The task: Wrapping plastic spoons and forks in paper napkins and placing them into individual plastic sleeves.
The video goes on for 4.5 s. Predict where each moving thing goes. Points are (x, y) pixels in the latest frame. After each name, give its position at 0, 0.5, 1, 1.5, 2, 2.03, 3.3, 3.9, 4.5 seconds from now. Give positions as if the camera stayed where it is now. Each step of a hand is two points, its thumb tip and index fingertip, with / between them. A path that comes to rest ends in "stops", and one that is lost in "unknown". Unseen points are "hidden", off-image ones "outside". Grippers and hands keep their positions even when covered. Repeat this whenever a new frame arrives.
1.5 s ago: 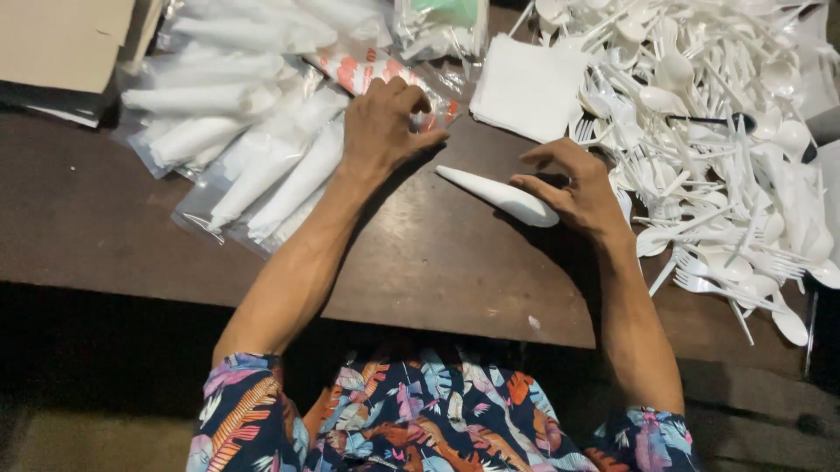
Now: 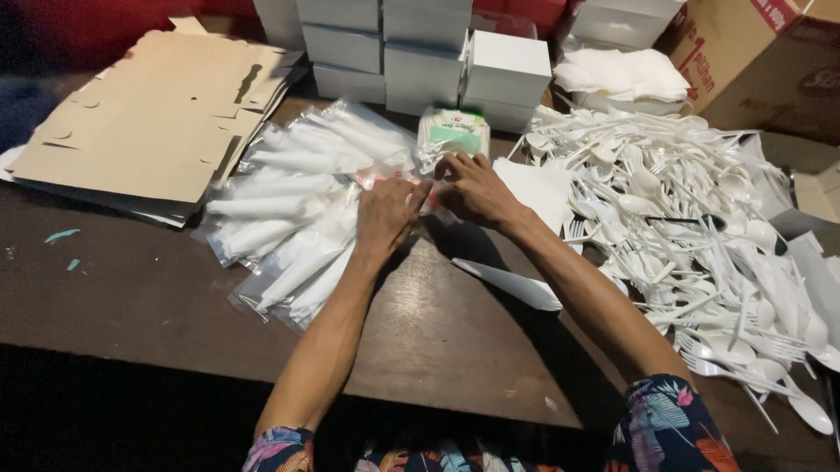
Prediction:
clear plastic sleeve: hidden (474, 181) (516, 238) (498, 253) (496, 245) (496, 244) (503, 237) (477, 217) (480, 237)
left hand: (431, 185)/(414, 199) (442, 187)/(428, 186) (532, 211)/(523, 179) (510, 231)/(497, 209) (501, 223)/(507, 220) (502, 224)/(509, 220) (507, 260)/(518, 210) (478, 242)/(484, 203) (483, 257)/(488, 226)
right hand: (442, 200)/(449, 201) (507, 149)/(508, 135) (554, 176)/(561, 166) (517, 231)/(526, 229) (577, 214)/(558, 205) (575, 216)/(557, 207) (520, 250)/(519, 223) (530, 276)/(526, 260) (520, 300)/(524, 287)

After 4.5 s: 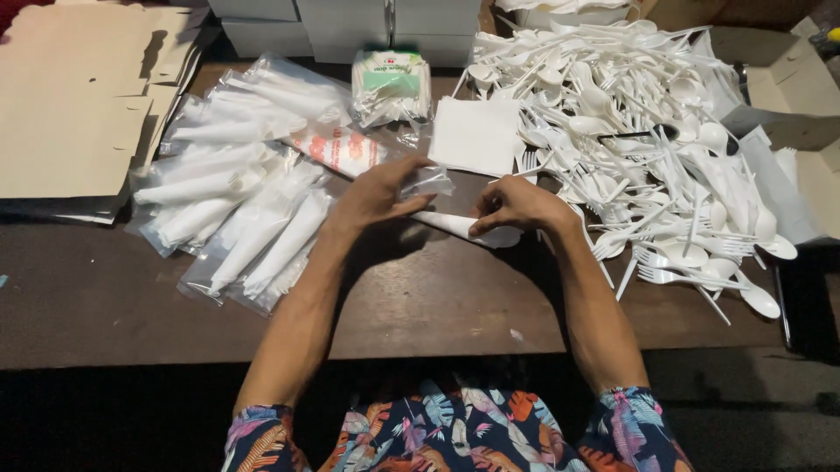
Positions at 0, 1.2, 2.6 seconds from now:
napkin-wrapped cutlery roll: (467, 227) (471, 222) (444, 139)
clear plastic sleeve: (424, 181) (449, 216) (414, 199)
left hand: (429, 201)/(430, 168) (438, 238)/(450, 198) (440, 155)/(419, 155)
right hand: (473, 238)/(477, 225) (470, 231)/(479, 215) (459, 149)/(474, 160)

